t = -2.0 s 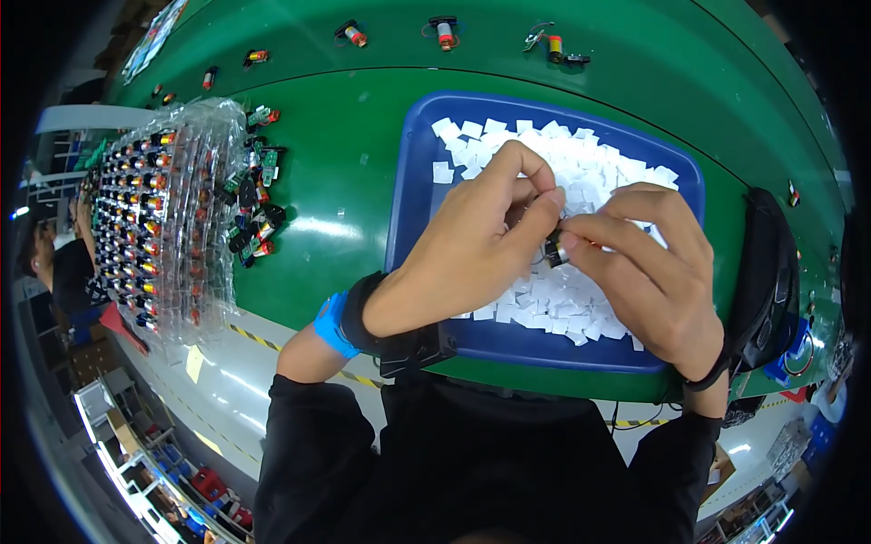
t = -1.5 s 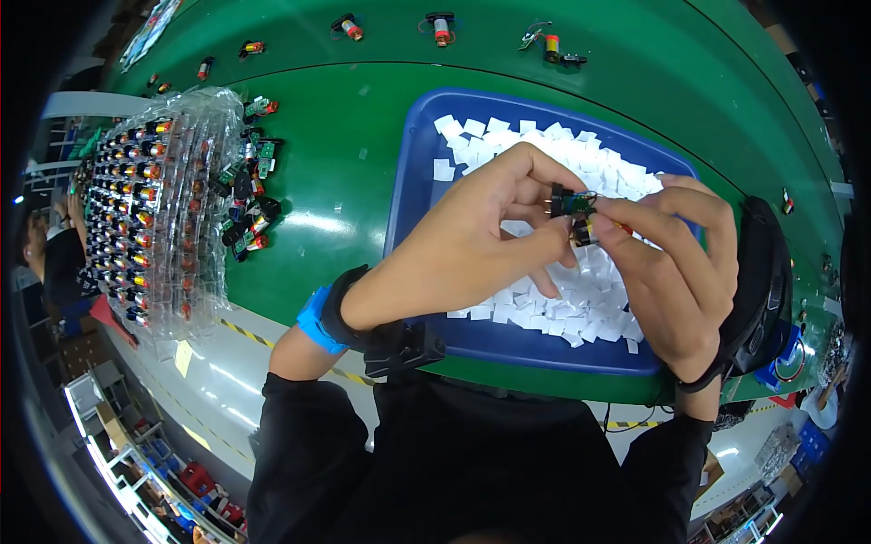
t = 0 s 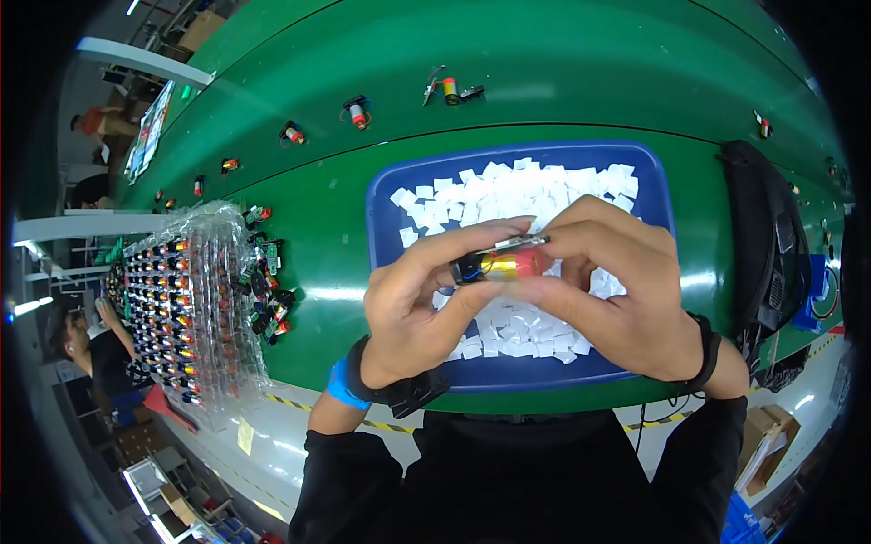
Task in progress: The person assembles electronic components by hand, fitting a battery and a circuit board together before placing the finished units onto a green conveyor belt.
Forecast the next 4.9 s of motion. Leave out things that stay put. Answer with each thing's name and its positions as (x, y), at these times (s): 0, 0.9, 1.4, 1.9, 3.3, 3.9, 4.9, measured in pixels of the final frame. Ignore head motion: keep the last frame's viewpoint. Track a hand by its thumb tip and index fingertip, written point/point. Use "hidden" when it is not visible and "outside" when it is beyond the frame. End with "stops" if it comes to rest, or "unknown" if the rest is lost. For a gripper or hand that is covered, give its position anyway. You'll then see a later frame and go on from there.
battery and circuit board assembly: (501, 261) (380, 100) (388, 90) (334, 109) stops
yellow-red battery with wired circuit board: (450, 91) (440, 83) (454, 122) (738, 306) hidden hidden hidden
battery and circuit board assembly: (765, 126) (765, 126) (765, 126) (765, 126) (765, 126) (765, 126) (725, 109)
left hand: (499, 282)/(494, 222) (382, 95)/(387, 99) (385, 78)/(377, 71) (421, 120)/(435, 130) (519, 151)/(525, 151) (394, 230)/(424, 214) (395, 320)/(410, 318)
right hand: (522, 296)/(537, 256) (453, 144)/(461, 102) (459, 167)/(465, 125) (698, 305)/(689, 272) unknown

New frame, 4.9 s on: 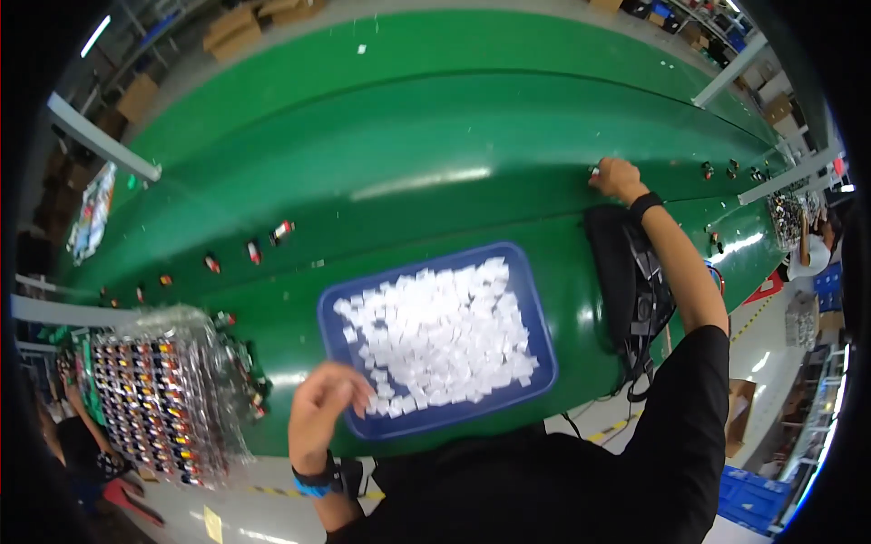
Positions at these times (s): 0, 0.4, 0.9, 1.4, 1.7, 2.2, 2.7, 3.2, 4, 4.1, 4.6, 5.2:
battery and circuit board assembly: (596, 173) (464, 239) (418, 240) (403, 209) (379, 204) (419, 232) (415, 251) (408, 252) (403, 246) (402, 238) stops
left hand: (355, 388)/(363, 386) (372, 300)/(386, 283) (406, 291)/(411, 251) (409, 257)/(399, 224) (381, 236)/(377, 212) (412, 265)/(411, 239) (403, 257)/(409, 259) (389, 231)/(410, 236) (419, 275)/(421, 241) (414, 271)/(415, 236) (416, 265)/(402, 223) (417, 273)/(404, 232)
right hand: (590, 182)/(605, 172) (499, 233)/(485, 219) (447, 257)/(444, 215) (432, 227)/(436, 211) (419, 232)/(420, 216) (443, 262)/(440, 220) (437, 277)/(431, 246) (438, 279)/(432, 253) (444, 259)/(439, 237) (439, 259)/(439, 220) (429, 261)/(433, 224) (419, 257)/(415, 211)

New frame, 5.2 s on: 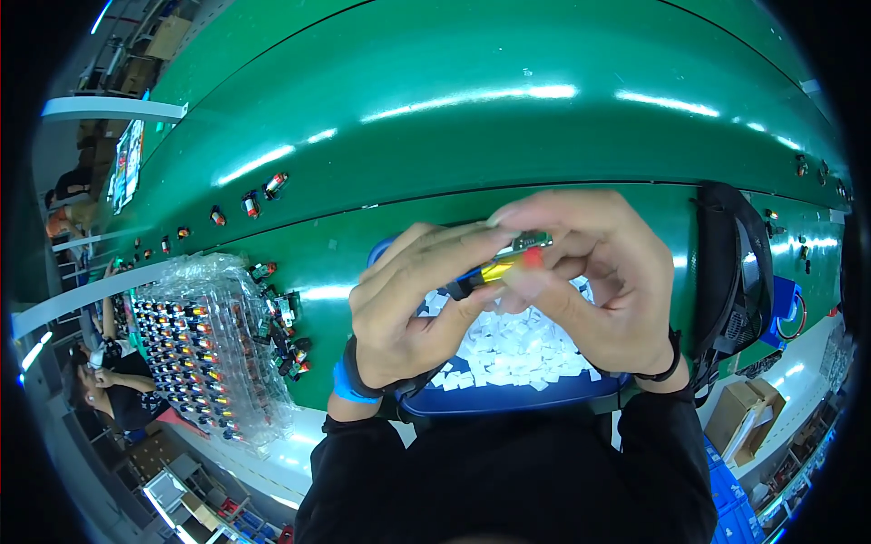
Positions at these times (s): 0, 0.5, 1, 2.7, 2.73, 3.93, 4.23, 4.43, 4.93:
battery and circuit board assembly: (501, 265) (475, 247) (307, 162) stops
battery and circuit board assembly: hidden hidden hidden (512, 215) (515, 215) (483, 207) (485, 207) (503, 208) (489, 243)
left hand: (504, 284)/(492, 230) (488, 245)/(490, 201) (331, 200)/(294, 181) (487, 258)/(484, 198) (489, 258)/(490, 198) (468, 228)/(483, 211) (478, 258)/(480, 228) (494, 251)/(476, 211) (466, 249)/(465, 226)
right hand: (514, 283)/(515, 204) (509, 279)/(500, 194) (545, 284)/(533, 211) (529, 246)/(528, 204) (531, 244)/(529, 202) (529, 247)/(526, 230) (529, 237)/(530, 218) (557, 200)/(561, 171) (532, 251)/(524, 237)

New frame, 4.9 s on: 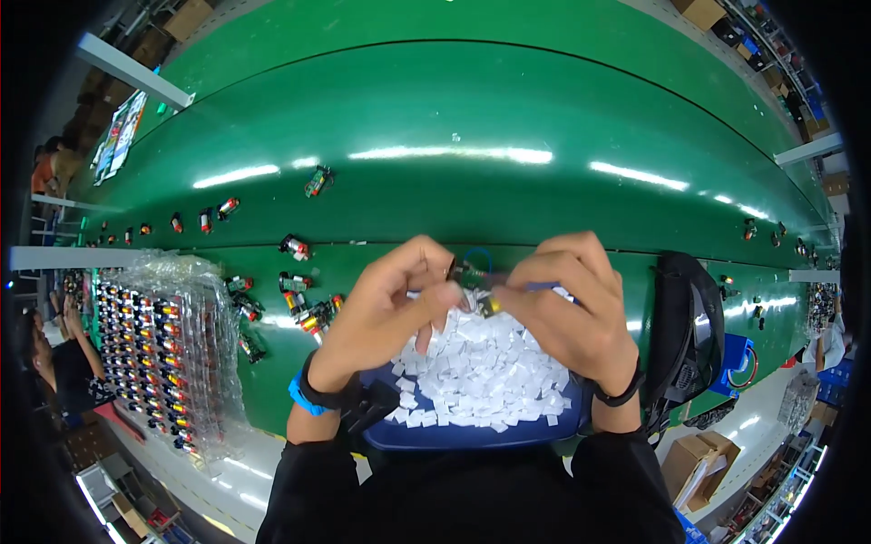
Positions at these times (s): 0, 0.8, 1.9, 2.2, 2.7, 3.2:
battery and circuit board assembly: (479, 288) (480, 279) (480, 291) (485, 290) (475, 283) (360, 185)
left hand: (458, 291)/(458, 271) (472, 302)/(479, 257) (478, 304)/(478, 266) (481, 307)/(483, 273) (480, 306)/(481, 269) (373, 187)/(347, 176)
right hand: (515, 299)/(513, 286) (505, 289)/(517, 284) (490, 312)/(506, 289) (501, 305)/(510, 281) (494, 297)/(504, 275) (527, 279)/(536, 232)

